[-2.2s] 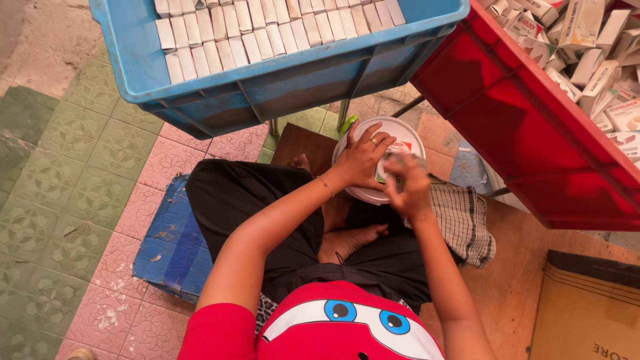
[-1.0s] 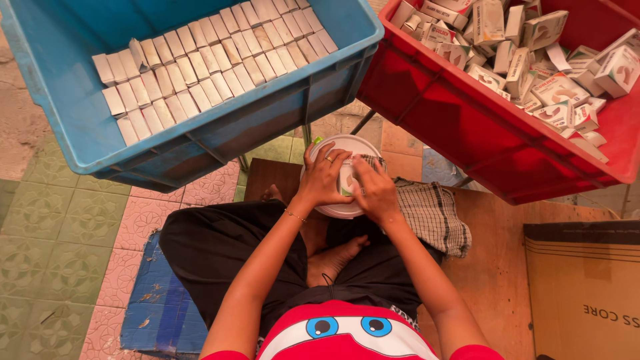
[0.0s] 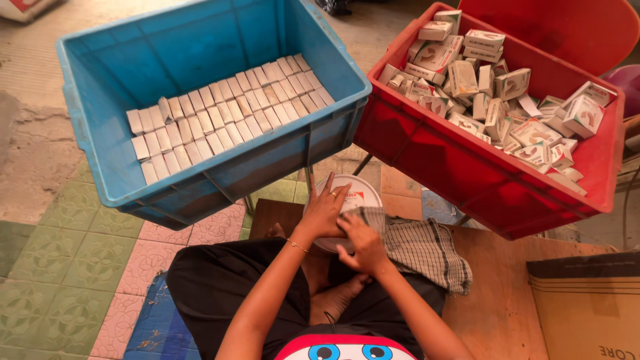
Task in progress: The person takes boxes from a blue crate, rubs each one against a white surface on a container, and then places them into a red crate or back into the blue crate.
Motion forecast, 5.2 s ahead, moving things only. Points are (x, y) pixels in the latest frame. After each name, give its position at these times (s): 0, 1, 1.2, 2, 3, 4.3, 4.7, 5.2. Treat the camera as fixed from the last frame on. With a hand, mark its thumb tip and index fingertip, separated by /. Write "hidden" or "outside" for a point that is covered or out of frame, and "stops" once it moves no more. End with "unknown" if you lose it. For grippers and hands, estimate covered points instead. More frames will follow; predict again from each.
small white printed carton: (351, 208) (343, 205) (343, 206) (351, 211) (347, 207) (337, 210) (334, 211) (340, 209)
left hand: (346, 235)/(350, 186) (353, 232)/(351, 186) (353, 233)/(350, 186) (353, 236)/(352, 187) (352, 234)/(351, 187) (335, 236)/(325, 189) (341, 231)/(332, 189) (339, 221)/(333, 188)
right hand: (338, 247)/(338, 221) (347, 246)/(340, 213) (351, 246)/(342, 218) (361, 222)/(349, 199) (353, 238)/(338, 215) (338, 236)/(333, 213) (342, 217)/(340, 198) (324, 243)/(324, 219)

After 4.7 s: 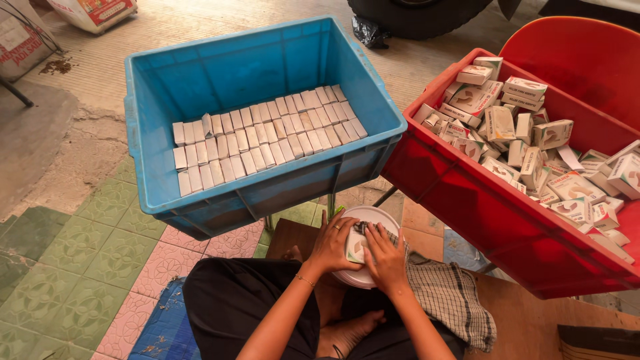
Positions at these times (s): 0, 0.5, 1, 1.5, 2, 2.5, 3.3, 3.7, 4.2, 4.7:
small white printed carton: (358, 243) (364, 241) (366, 242) (369, 237) (368, 243) (371, 236) (368, 243) (368, 243) (377, 251) (370, 253)
left hand: (362, 264)/(358, 220) (362, 254)/(359, 219) (368, 265)/(364, 220) (364, 248)/(363, 220) (368, 267)/(362, 220) (371, 261)/(365, 221) (365, 268)/(364, 223) (366, 268)/(364, 221) (378, 274)/(382, 227) (378, 282)/(385, 233)
right hand: (366, 249)/(366, 230) (345, 274)/(347, 249) (369, 246)/(370, 227) (351, 271)/(351, 248) (376, 248)/(375, 233) (353, 263)/(356, 242) (373, 266)/(376, 246) (380, 248)/(379, 230) (390, 264)/(388, 248) (387, 265)/(376, 247)

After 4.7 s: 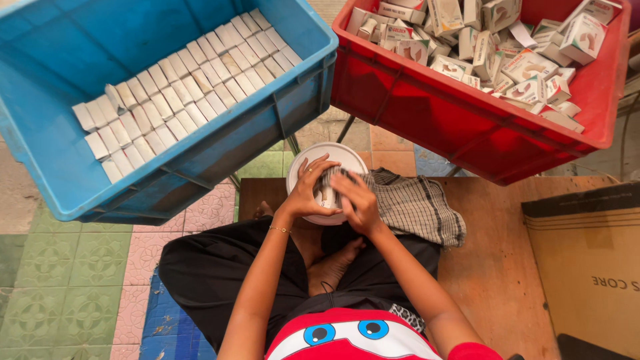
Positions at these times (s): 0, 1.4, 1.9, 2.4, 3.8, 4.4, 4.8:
small white printed carton: (328, 190) (328, 192) (324, 189) (326, 178) (332, 175) (320, 181) (325, 178)
left hand: (342, 217)/(338, 166) (327, 215)/(317, 170) (324, 213)/(315, 169) (329, 208)/(317, 160) (339, 204)/(325, 149) (323, 208)/(314, 160) (333, 207)/(320, 158)
right hand: (344, 199)/(330, 183) (333, 170)/(330, 157) (319, 207)/(321, 180) (317, 203)/(319, 175) (373, 189)/(397, 166) (326, 205)/(337, 168) (336, 194)/(345, 163)

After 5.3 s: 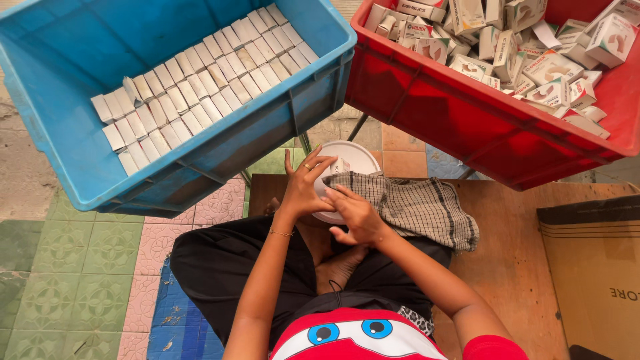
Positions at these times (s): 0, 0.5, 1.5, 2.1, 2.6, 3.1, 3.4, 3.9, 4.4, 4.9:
small white printed carton: (334, 178) (332, 181) (323, 186) (305, 176) (239, 28) outside outside outside outside outside
checkered cloth: (418, 208) (424, 210) (429, 207) (392, 217) stops
left hand: (339, 206)/(336, 160) (336, 210)/(327, 160) (307, 182)/(293, 172) (316, 190)/(279, 165) (261, 49)/(203, 12) outside outside outside outside outside
right hand: (326, 231)/(325, 193) (340, 198)/(349, 162) (335, 190)/(347, 172) (310, 180)/(316, 159) (272, 50)/(268, 22) outside outside outside outside outside

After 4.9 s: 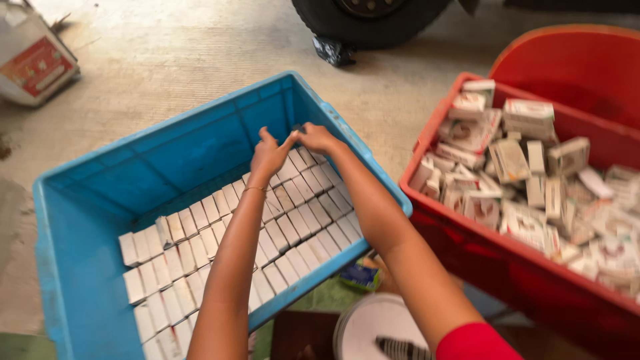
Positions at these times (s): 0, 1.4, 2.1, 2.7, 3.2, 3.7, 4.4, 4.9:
left hand: (299, 133)/(267, 130) outside/(637, 225) outside outside outside outside outside outside
right hand: (291, 133)/(303, 129) outside outside (639, 305)/outside outside outside outside outside

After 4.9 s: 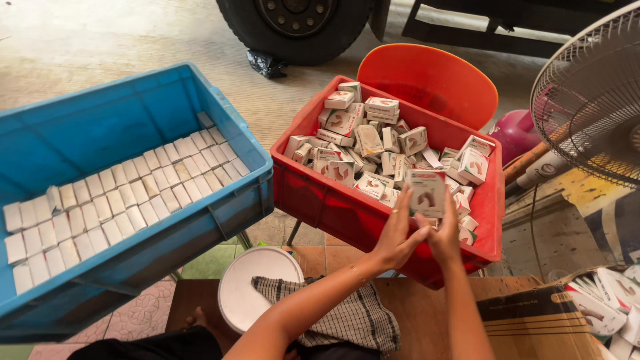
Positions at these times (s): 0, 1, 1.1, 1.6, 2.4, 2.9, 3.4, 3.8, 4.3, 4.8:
small white printed carton: (426, 193) (253, 279) (254, 279) (257, 283) stops
left hand: (429, 228)/(413, 189) (259, 311)/(234, 267) (257, 313)/(234, 257) (250, 317)/(252, 264) (255, 327)/(253, 265) (247, 321)/(251, 266) stops
right hand: (414, 216)/(442, 184) (268, 298)/(267, 266) (275, 297)/(269, 274) (252, 308)/(242, 300) (238, 317)/(248, 279) (234, 321)/(241, 288) (246, 312)/(239, 285) (249, 328)/(250, 292) (250, 295)/(254, 270) (243, 339)/(242, 308)

